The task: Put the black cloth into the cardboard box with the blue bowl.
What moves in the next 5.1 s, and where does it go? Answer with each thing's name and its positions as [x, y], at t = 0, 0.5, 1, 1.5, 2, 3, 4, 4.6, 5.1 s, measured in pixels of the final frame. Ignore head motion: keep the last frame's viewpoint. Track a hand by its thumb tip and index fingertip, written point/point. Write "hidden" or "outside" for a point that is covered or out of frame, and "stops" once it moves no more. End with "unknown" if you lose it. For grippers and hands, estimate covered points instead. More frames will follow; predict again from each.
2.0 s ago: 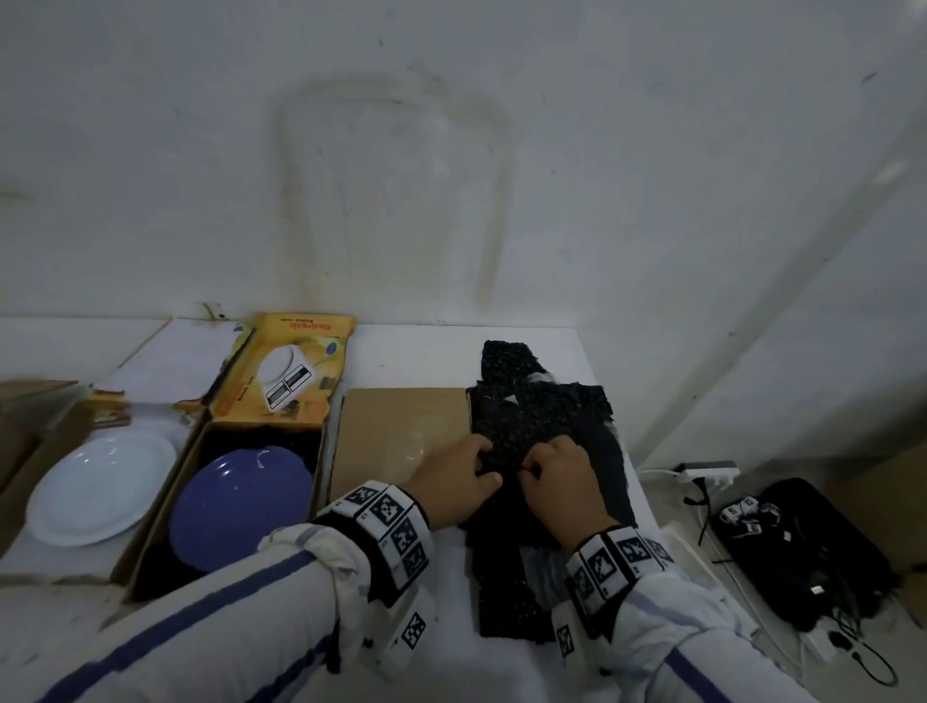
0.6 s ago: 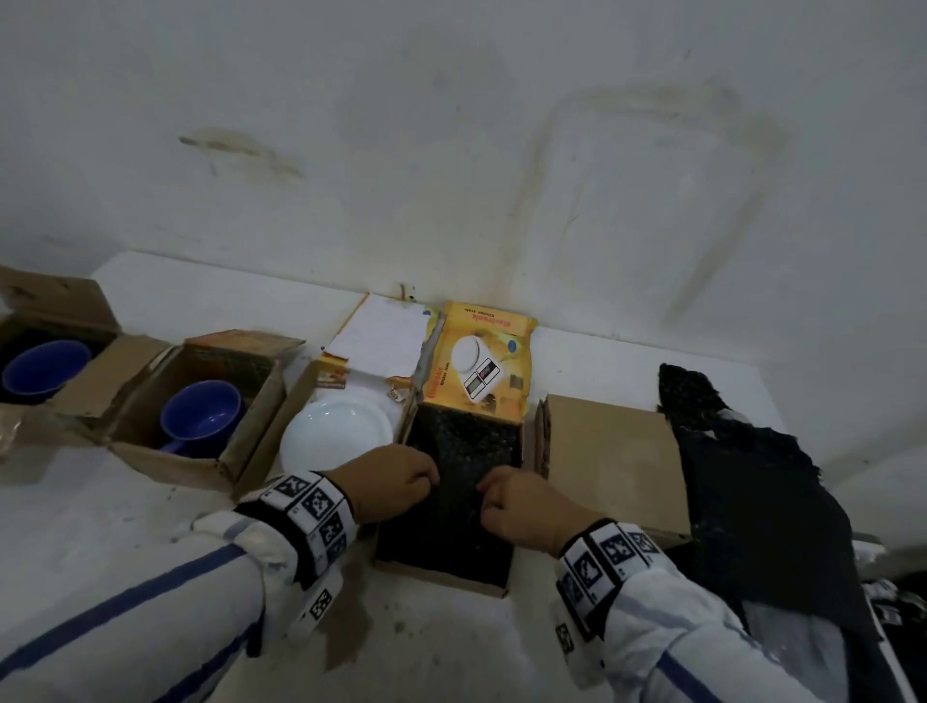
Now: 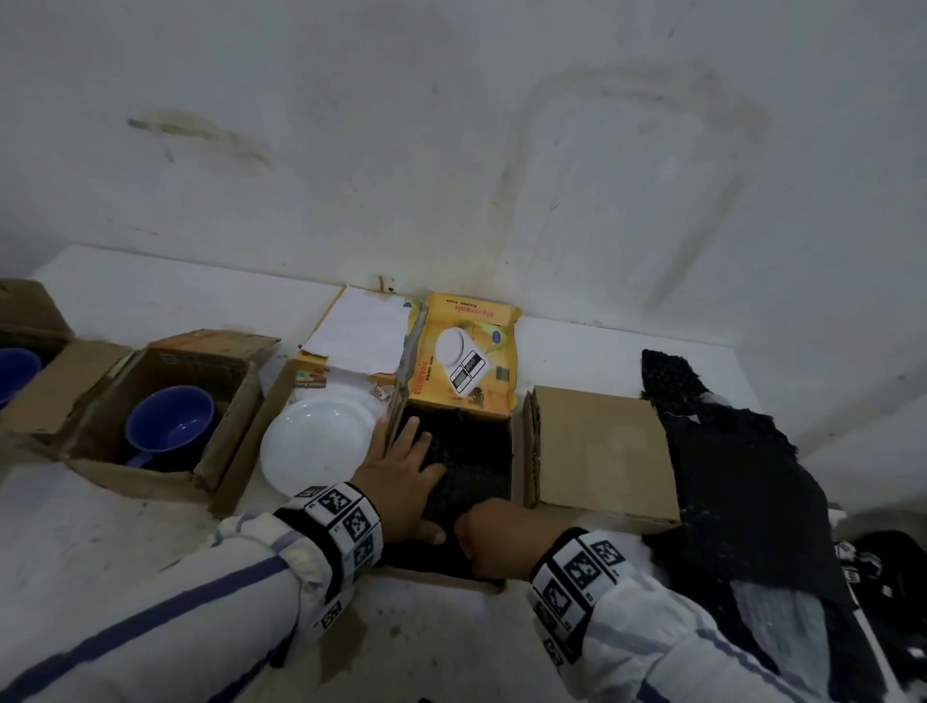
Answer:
black bubble-textured sheet: [461, 481] [447, 490] [443, 484] [450, 462] [450, 462] [450, 462] [450, 462] hidden hidden
black cloth sheet: [753, 507] [753, 507] [753, 507] [753, 507] [714, 487] [694, 442] [548, 427] [429, 473] [440, 486]
left hand: [444, 532]/[439, 458] [424, 482]/[431, 437] [426, 507]/[418, 424] [556, 461]/[556, 442] [691, 502]/[682, 486] [746, 482]/[727, 483] [561, 444]/[588, 434] [390, 472]/[390, 459] [399, 447]/[395, 406]
right hand: [477, 552]/[473, 549] [470, 502]/[460, 454] [470, 513]/[465, 442] [597, 439]/[579, 429] [691, 525]/[697, 501] [737, 489]/[734, 481] [643, 457]/[650, 432] [458, 505]/[461, 472] [459, 473]/[470, 453]

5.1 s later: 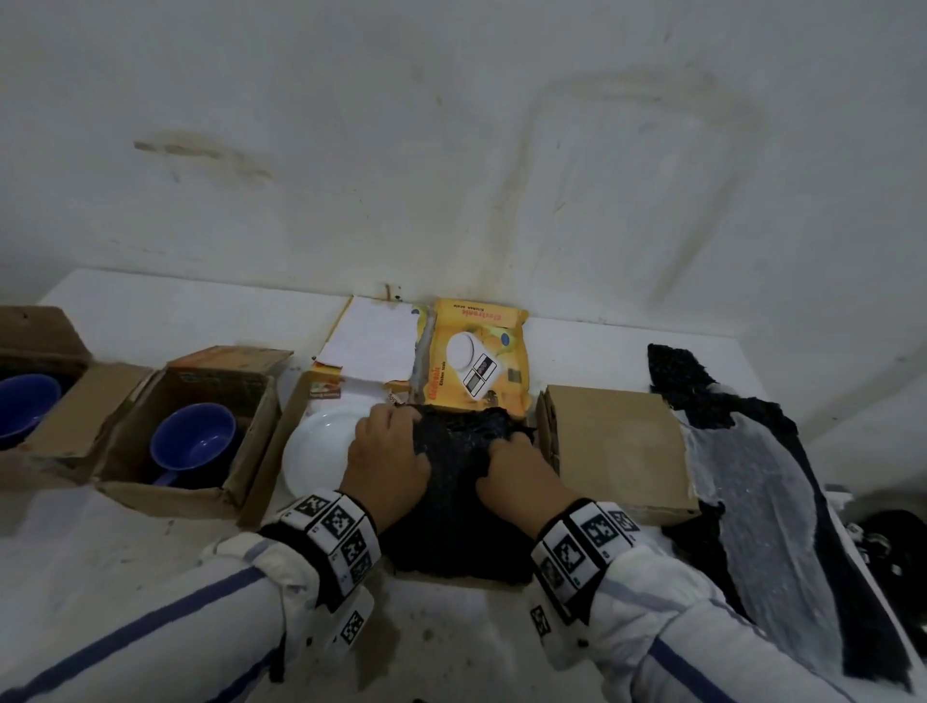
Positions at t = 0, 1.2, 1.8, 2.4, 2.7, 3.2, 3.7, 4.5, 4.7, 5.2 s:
left hand: [420, 453]/[413, 412] [427, 451]/[427, 443] [422, 544]/[476, 437] [420, 518]/[438, 419] [421, 528]/[480, 429] [425, 528]/[486, 443] [432, 520]/[461, 429] [431, 521]/[456, 438] [428, 507]/[437, 434] [427, 526]/[446, 435]
right hand: [481, 475]/[489, 455] [509, 523]/[491, 453] [499, 519]/[484, 458] [489, 479]/[498, 438] [491, 477]/[494, 440] [518, 548]/[486, 460] [516, 546]/[492, 469] [497, 551]/[480, 485] [515, 540]/[498, 495] [518, 533]/[512, 519]

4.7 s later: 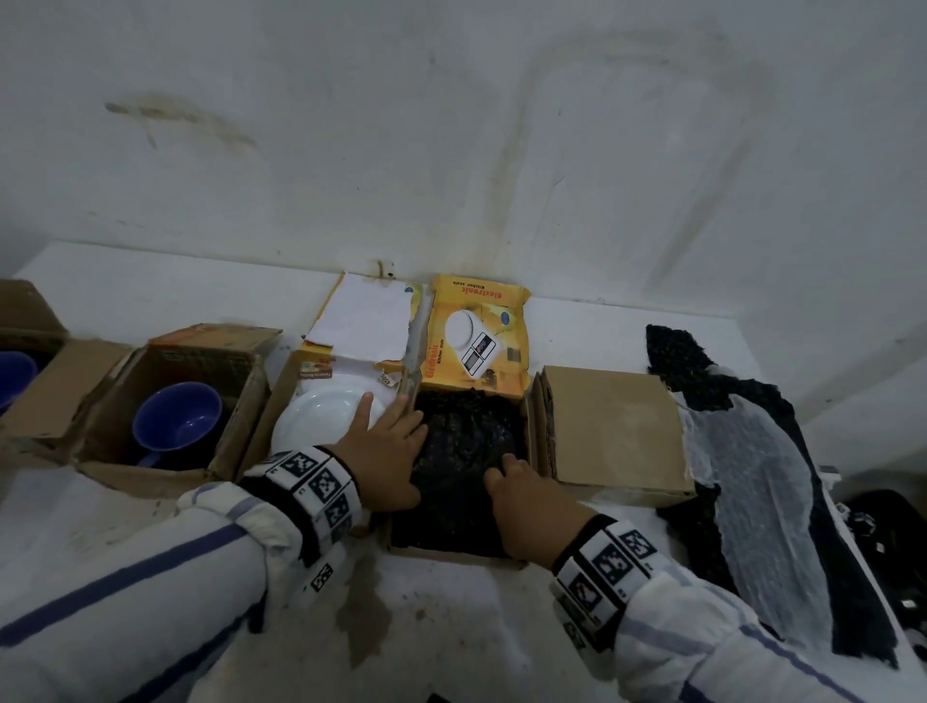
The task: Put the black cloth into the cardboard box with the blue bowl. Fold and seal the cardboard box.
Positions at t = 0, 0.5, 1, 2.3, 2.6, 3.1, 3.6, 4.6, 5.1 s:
cardboard box with yellow-lined lid: [463, 452] [463, 452] [463, 452] [465, 443] [468, 440] [467, 450] [460, 486] [474, 450] [480, 364]
left hand: [419, 488]/[428, 414] [417, 507]/[437, 416] [418, 529]/[437, 436] [438, 356]/[435, 361] [431, 345]/[437, 352] [413, 344]/[430, 368] [406, 470]/[418, 470] [407, 423]/[419, 427] [414, 331]/[421, 312]
right hand: [506, 521]/[490, 476] [510, 514]/[503, 500] [511, 530]/[523, 552] [511, 364]/[515, 355] [521, 342]/[521, 344] [555, 371]/[534, 382] [518, 479]/[522, 468] [551, 431]/[549, 451] [567, 330]/[552, 324]

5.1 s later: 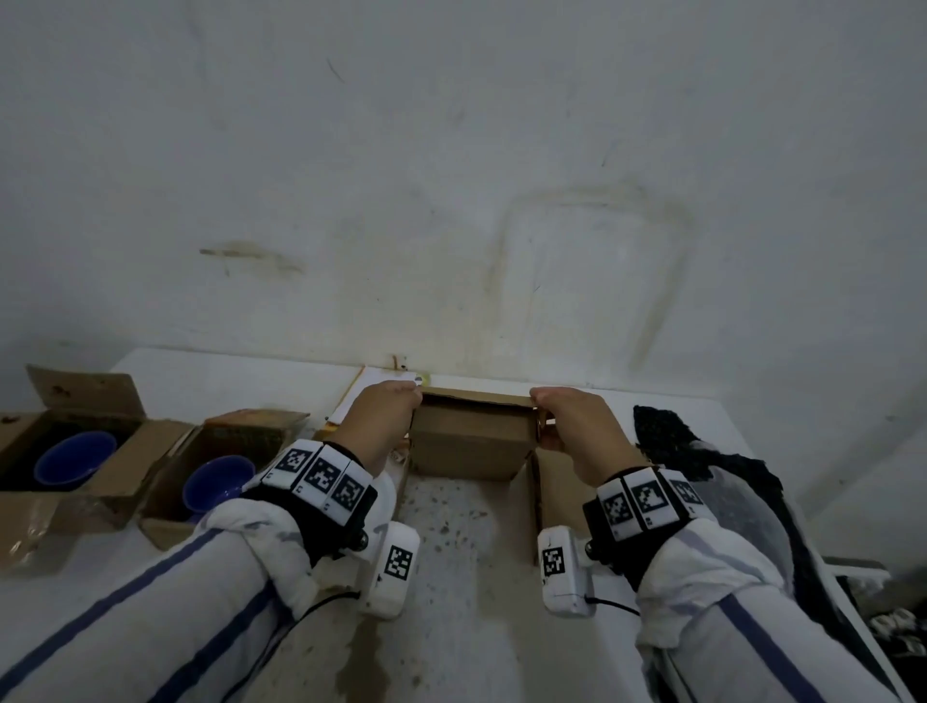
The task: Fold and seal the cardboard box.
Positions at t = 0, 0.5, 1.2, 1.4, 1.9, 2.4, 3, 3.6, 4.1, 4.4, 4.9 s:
left hand: [414, 404]/[421, 390] [421, 406]/[426, 364] [424, 390]/[423, 347] [412, 380]/[421, 351] [425, 375]/[426, 350] [426, 373]/[428, 345] [425, 368]/[432, 344] [424, 369]/[434, 352] [423, 374]/[434, 353] [419, 380]/[433, 359] [420, 376]/[433, 363]
right hand: [536, 401]/[526, 397] [545, 414]/[534, 379] [545, 407]/[531, 378] [543, 399]/[532, 378] [548, 393]/[541, 378] [547, 392]/[547, 386] [543, 393]/[553, 405] [550, 398]/[558, 414] [541, 411]/[557, 415] stops

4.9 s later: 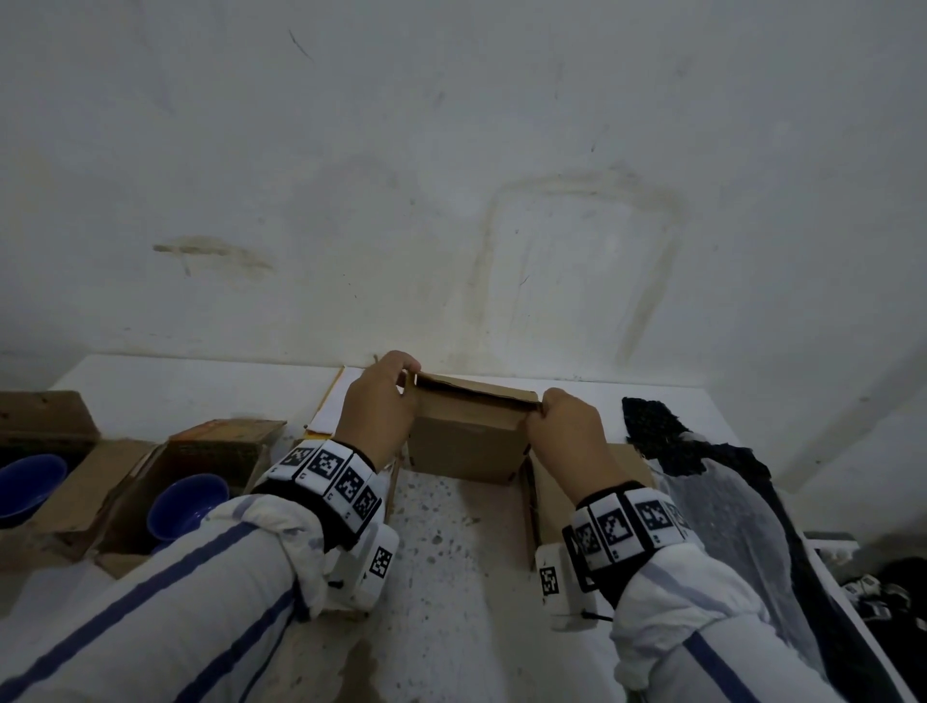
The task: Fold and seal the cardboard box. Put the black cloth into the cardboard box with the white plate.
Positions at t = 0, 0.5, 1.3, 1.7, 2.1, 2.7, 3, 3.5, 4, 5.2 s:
cardboard box with yellow-lined lid: [469, 429] [469, 428] [469, 427] [466, 428] [463, 449] [463, 518] [465, 497] stops
translucent white wrap sheet: [731, 522] [731, 522] [731, 522] [731, 522] [731, 522] [731, 522] [731, 522] [731, 522] [682, 515] [329, 579]
left hand: [406, 383]/[420, 368] [403, 382]/[417, 361] [413, 384]/[421, 382] [412, 391]/[413, 371] [400, 438]/[413, 420] [412, 551]/[424, 547] [499, 489]/[509, 481] [638, 500]/[645, 489] [669, 493]/[641, 432] [318, 583]/[332, 550]
right hand: [543, 418]/[549, 422] [534, 413]/[551, 420] [537, 390]/[535, 424] [523, 406]/[529, 415] [522, 448]/[519, 441] [529, 569]/[521, 570] [582, 502]/[574, 507] [678, 528]/[660, 525] [660, 435]/[640, 401] [356, 562]/[342, 559]

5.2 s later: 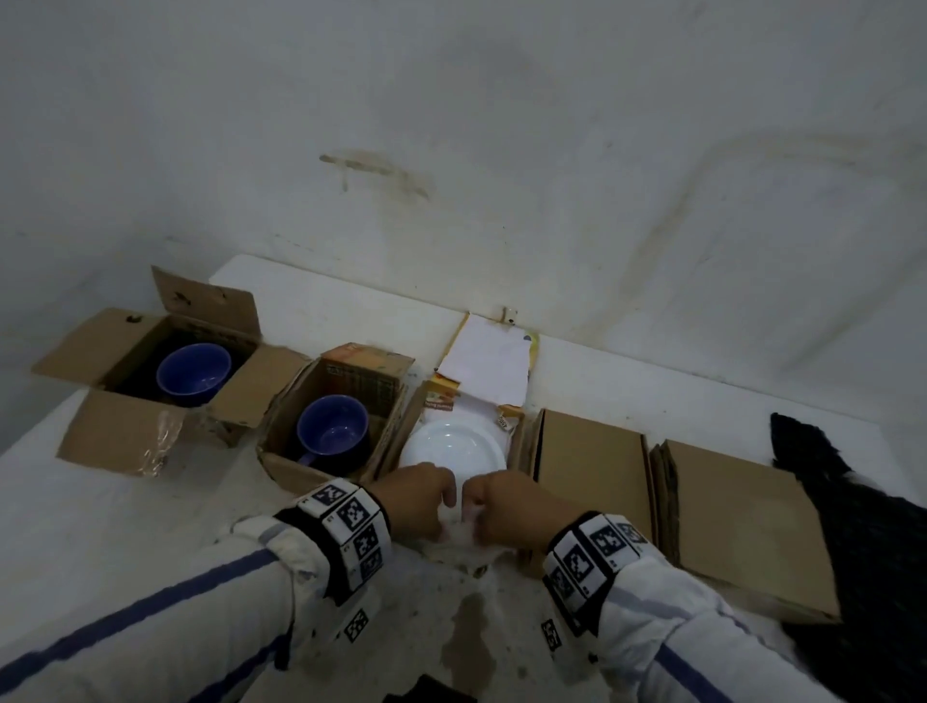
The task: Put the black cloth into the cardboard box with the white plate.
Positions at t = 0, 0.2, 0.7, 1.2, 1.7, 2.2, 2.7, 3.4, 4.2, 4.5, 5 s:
small black cloth piece: hidden hidden hidden hidden hidden hidden [885, 540] [505, 489] [412, 527] [422, 522] hidden
left hand: [443, 533]/[454, 503] [439, 543]/[448, 511] [437, 514]/[444, 508] [443, 515]/[442, 512] [613, 485]/[618, 488] [829, 568]/[830, 559] [917, 581]/[906, 510] [497, 477]/[499, 473] [404, 489]/[396, 498] [407, 512]/[391, 516] [457, 493]/[451, 490]
right hand: [482, 524]/[467, 517] [470, 532]/[457, 518] [468, 522]/[483, 524] [470, 540]/[482, 539] [666, 484]/[644, 483] [875, 609]/[870, 583] [894, 531]/[902, 541] [504, 483]/[491, 467] [411, 530]/[405, 520] [458, 529]/[446, 526] [493, 508]/[470, 510]

